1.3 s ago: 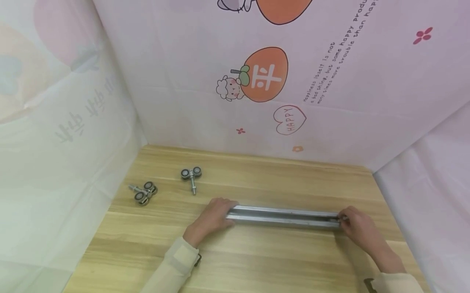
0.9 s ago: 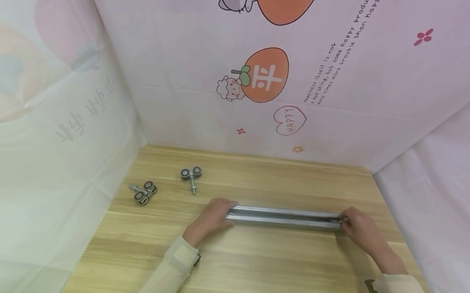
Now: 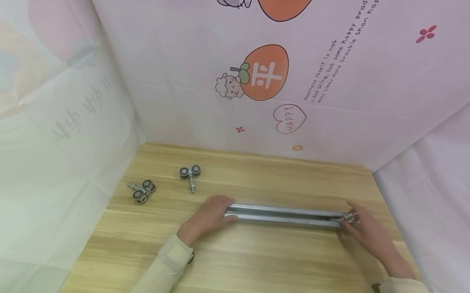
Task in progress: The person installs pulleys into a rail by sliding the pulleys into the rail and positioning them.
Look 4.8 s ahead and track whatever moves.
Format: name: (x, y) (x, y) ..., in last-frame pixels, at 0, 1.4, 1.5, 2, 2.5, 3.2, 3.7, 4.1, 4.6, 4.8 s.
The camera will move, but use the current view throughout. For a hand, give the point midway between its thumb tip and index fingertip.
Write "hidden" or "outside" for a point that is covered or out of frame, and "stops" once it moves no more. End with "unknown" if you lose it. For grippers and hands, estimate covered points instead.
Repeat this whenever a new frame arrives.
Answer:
left hand: (240, 209) (199, 185) (199, 184) (201, 187) (201, 187) (196, 187) (195, 183) (192, 182) (187, 179) (185, 176)

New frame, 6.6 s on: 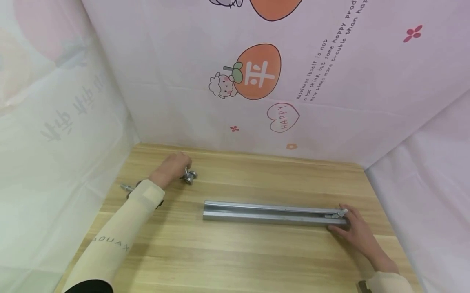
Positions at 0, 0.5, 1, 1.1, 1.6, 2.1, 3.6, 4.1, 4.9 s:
metal four-wheel pulley with bolt: (189, 175) (189, 176) (186, 180) (185, 182) (187, 193) (190, 203) (203, 208) (210, 208) (223, 209)
left hand: (189, 171) (188, 170) (184, 175) (183, 177) (185, 188) (185, 198) (203, 207) (209, 207) (221, 207)

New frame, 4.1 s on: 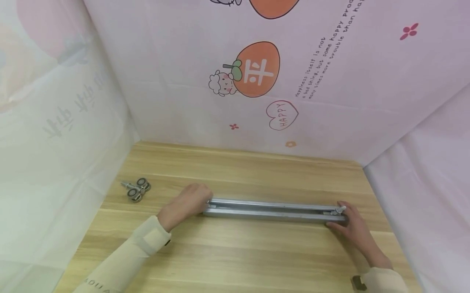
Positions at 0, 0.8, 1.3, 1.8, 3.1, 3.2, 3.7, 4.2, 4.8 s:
metal four-wheel pulley with bolt: (210, 205) (223, 206) (235, 207) (245, 208) (272, 210) (273, 210) hidden hidden (274, 208)
left hand: (209, 204) (221, 204) (233, 203) (244, 204) (274, 205) (276, 205) (282, 205) (282, 206) (278, 195)

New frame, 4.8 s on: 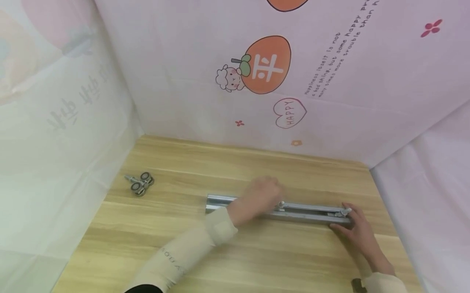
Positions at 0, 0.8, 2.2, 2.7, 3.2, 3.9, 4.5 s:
left hand: (283, 196) (181, 150) (136, 180) (137, 180) (140, 175) (148, 171) (151, 183)

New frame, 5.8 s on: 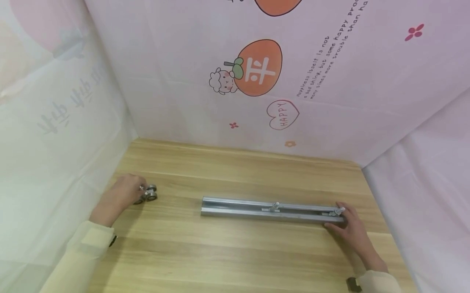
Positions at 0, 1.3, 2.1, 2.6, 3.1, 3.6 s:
metal four-wheel pulley with bolt: (147, 193) (189, 204) (201, 205) (208, 204) (214, 205) hidden
left hand: (149, 192) (190, 203) (203, 204) (207, 204) (212, 204) unknown

